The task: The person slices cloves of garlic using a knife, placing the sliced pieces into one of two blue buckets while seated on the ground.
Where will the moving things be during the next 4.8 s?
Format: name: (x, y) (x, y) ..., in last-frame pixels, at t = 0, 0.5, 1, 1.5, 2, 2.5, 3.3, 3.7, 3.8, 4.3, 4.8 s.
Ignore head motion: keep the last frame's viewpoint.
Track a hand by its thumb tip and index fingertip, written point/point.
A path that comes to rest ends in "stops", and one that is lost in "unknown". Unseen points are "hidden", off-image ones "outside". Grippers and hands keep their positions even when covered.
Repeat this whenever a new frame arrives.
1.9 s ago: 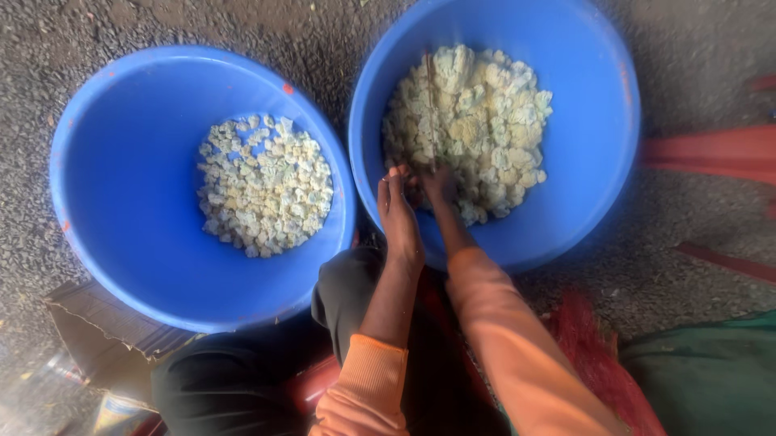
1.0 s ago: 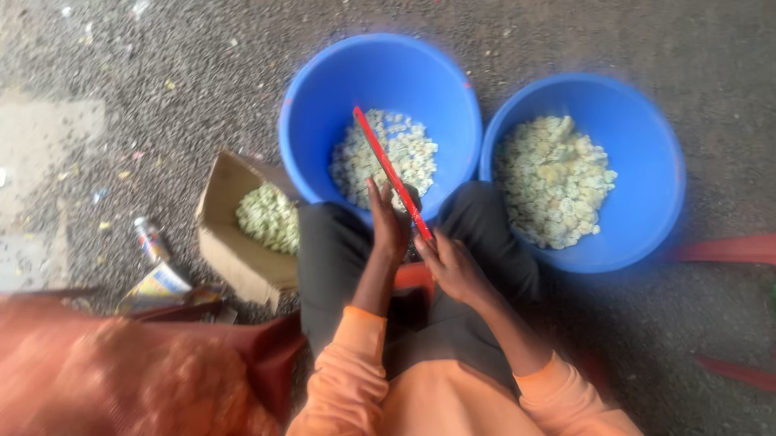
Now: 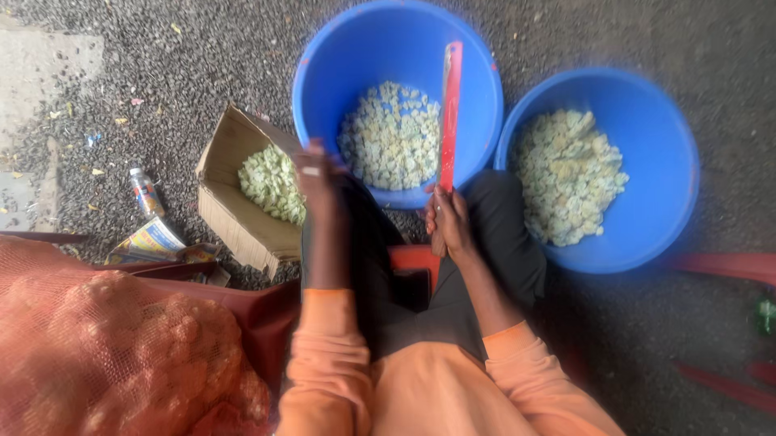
long red knife: (447, 139) (579, 150) (579, 151) (581, 162) (481, 133) (380, 136) (416, 110) (411, 108) (387, 128) (377, 136) (434, 106)
pale cauliflower floret: hidden hidden (552, 167) (538, 189) (450, 166) (373, 157) (394, 160) (393, 165) (391, 163) (379, 155) (403, 154)
left hand: (328, 151)/(321, 144) (422, 137)/(418, 131) (530, 173)/(526, 175) (557, 177)/(552, 153) (422, 145)/(453, 146) (393, 153)/(393, 149) (395, 151)/(399, 145) (392, 148)/(396, 151) (385, 143)/(391, 145) (394, 147)/(391, 145) (386, 147)/(395, 145)
right hand: (441, 190)/(429, 194) (543, 189)/(549, 186) (542, 163)/(566, 164) (556, 192)/(535, 190) (484, 191)/(484, 203) (405, 183)/(417, 186) (404, 170)/(409, 162) (409, 168)/(415, 166) (406, 175)/(415, 179) (399, 185)/(413, 196) (407, 165)/(416, 154)

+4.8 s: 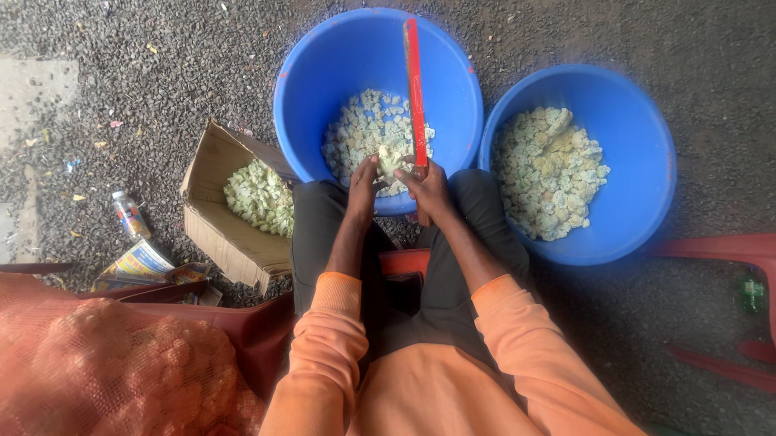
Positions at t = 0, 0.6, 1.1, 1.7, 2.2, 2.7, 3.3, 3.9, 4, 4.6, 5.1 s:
long red knife: (418, 115) (387, 135) (383, 138) (393, 131) (370, 145) (363, 148) (346, 148) (368, 143) (374, 129) (320, 105) (251, 95)
pale cauliflower floret: (390, 163) (379, 166) (369, 160) (376, 163) (364, 160) (362, 163) (371, 170) (363, 167) (366, 166) (345, 159) (367, 156)
left hand: (373, 158)/(382, 155) (362, 151)/(375, 149) (370, 155)/(367, 152) (357, 151)/(366, 148) (359, 150)/(361, 150) (345, 148)/(362, 144) (361, 146)/(369, 159) (345, 149)/(359, 136) (345, 148)/(359, 135) (317, 151)/(352, 135) (344, 150)/(344, 138)
right hand: (395, 174)/(403, 163) (396, 189)/(402, 194) (392, 191)/(401, 199) (393, 182)/(392, 192) (384, 195)/(394, 199) (383, 198)/(395, 203) (376, 203)/(385, 205) (374, 193)/(384, 199) (372, 192)/(380, 184) (342, 171)/(345, 156) (255, 139)/(264, 111)

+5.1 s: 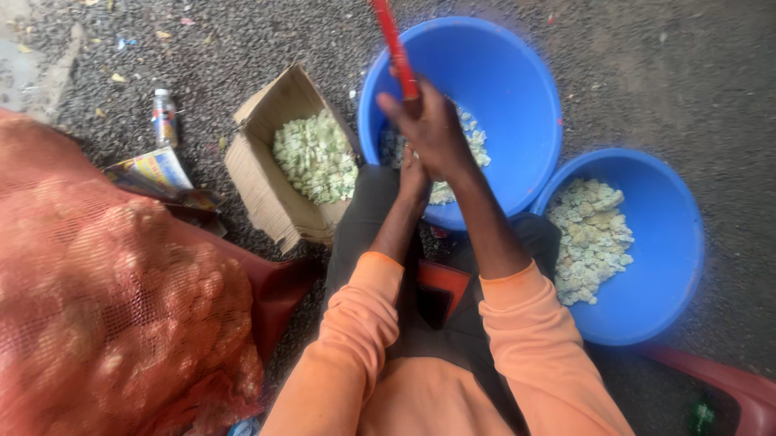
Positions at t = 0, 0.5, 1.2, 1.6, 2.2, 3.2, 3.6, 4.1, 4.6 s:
long red knife: (401, 63) (512, 133) (515, 118) (433, 136) (535, 150) (595, 257) (639, 224) (506, 158) (464, 146)
pale cauliflower floret: (453, 161) (472, 166) (446, 161) (446, 164) (438, 168) hidden hidden hidden hidden
pale cauliflower floret: hidden hidden hidden hidden hidden (553, 260) (568, 231) (496, 183) (433, 163)
left hand: (424, 144)/(424, 132) (474, 173)/(467, 163) (450, 163)/(441, 158) (439, 147)/(447, 150) (433, 151)/(417, 146) (570, 226)/(561, 227) (572, 222)/(572, 219) (491, 165)/(500, 171) (422, 149)/(431, 149)
right hand: (388, 108)/(399, 83) (472, 185)/(481, 173) (478, 171)/(492, 163) (444, 194)/(449, 201) (509, 203)/(518, 189) (542, 254)/(551, 255) (584, 257)/(585, 252) (491, 220)/(487, 231) (453, 200)/(444, 207)

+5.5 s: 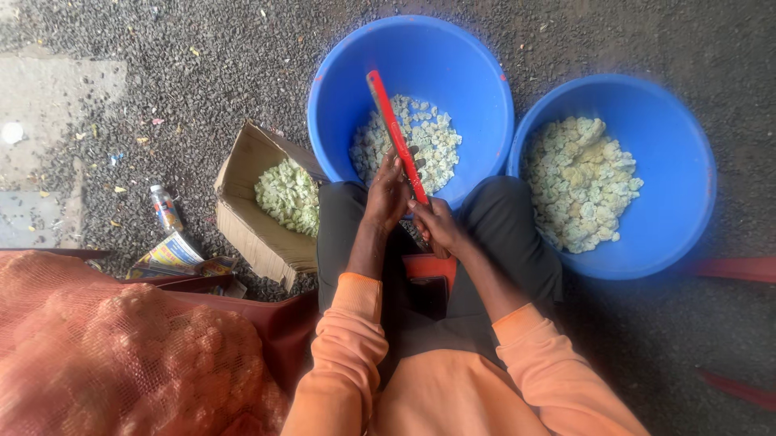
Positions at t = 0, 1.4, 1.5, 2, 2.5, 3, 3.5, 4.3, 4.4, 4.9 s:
long red knife: (403, 150) (394, 147) (395, 150) (385, 155) (411, 135) (394, 154) (419, 157) (597, 194) (584, 198) (571, 190)
left hand: (394, 158)/(404, 141) (374, 155)/(403, 150) (375, 154)/(404, 150) (393, 151)/(405, 155) (386, 165)/(397, 153) (395, 159)/(407, 152) (383, 165)/(388, 159) (552, 195)/(545, 195) (550, 192)/(544, 195) (537, 182)/(535, 183)
right hand: (411, 203)/(412, 216) (416, 197)/(427, 206) (416, 200)/(428, 209) (411, 199)/(416, 207) (414, 190)/(421, 195) (408, 204)/(415, 214) (416, 201)/(419, 214) (572, 225)/(587, 223) (570, 228)/(586, 222) (534, 212)/(551, 203)

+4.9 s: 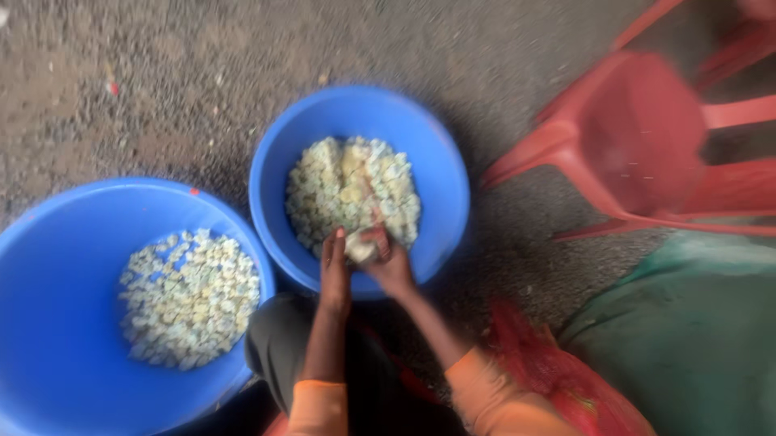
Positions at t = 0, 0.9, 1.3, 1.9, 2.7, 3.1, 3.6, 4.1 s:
long red knife: (376, 212) (167, 372) (174, 357) (203, 240) (151, 366) (153, 365) (157, 363) (177, 321)
pale cauliflower floret: (360, 247) (201, 369) (201, 351) (215, 349) (198, 346) (189, 356) (200, 357) (185, 368)
left hand: (338, 238)/(342, 231) (150, 377)/(195, 340) (206, 335)/(209, 327) (189, 344)/(203, 322) (142, 380)/(186, 331) (136, 387)/(179, 343) (181, 349)/(185, 350) (152, 373)/(177, 343)
right hand: (362, 255)/(368, 238) (242, 383)/(263, 365) (247, 376)/(264, 359) (238, 305)/(257, 305) (234, 380)/(246, 365) (235, 380)/(245, 365) (237, 375)/(242, 361) (238, 372)/(234, 355)

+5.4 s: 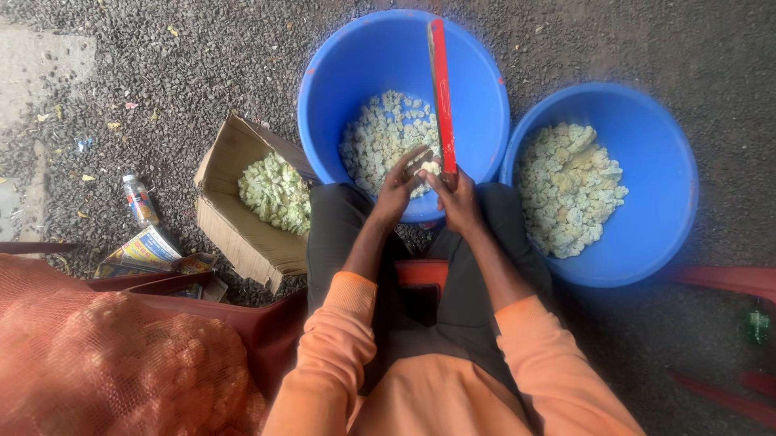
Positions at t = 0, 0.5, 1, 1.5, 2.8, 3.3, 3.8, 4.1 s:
long red knife: (445, 115) (419, 119) (375, 144) (420, 121) (363, 141) (504, 119) (583, 203) (573, 204)
pale cauliflower floret: (428, 168) (415, 175) (397, 166) (411, 164) (400, 180) hidden hidden hidden
left hand: (419, 170)/(417, 144) (404, 160)/(422, 157) (402, 156)/(407, 157) (412, 162)/(411, 144) (393, 156)/(399, 160) (411, 158)/(394, 144) (564, 196)/(554, 194) (554, 193)/(547, 193)
right hand: (433, 178)/(435, 168) (424, 180)/(430, 173) (409, 193)/(419, 189) (420, 174)/(423, 182) (404, 192)/(413, 191) (493, 185)/(487, 187) (551, 233)/(566, 237) (539, 235)/(551, 238)

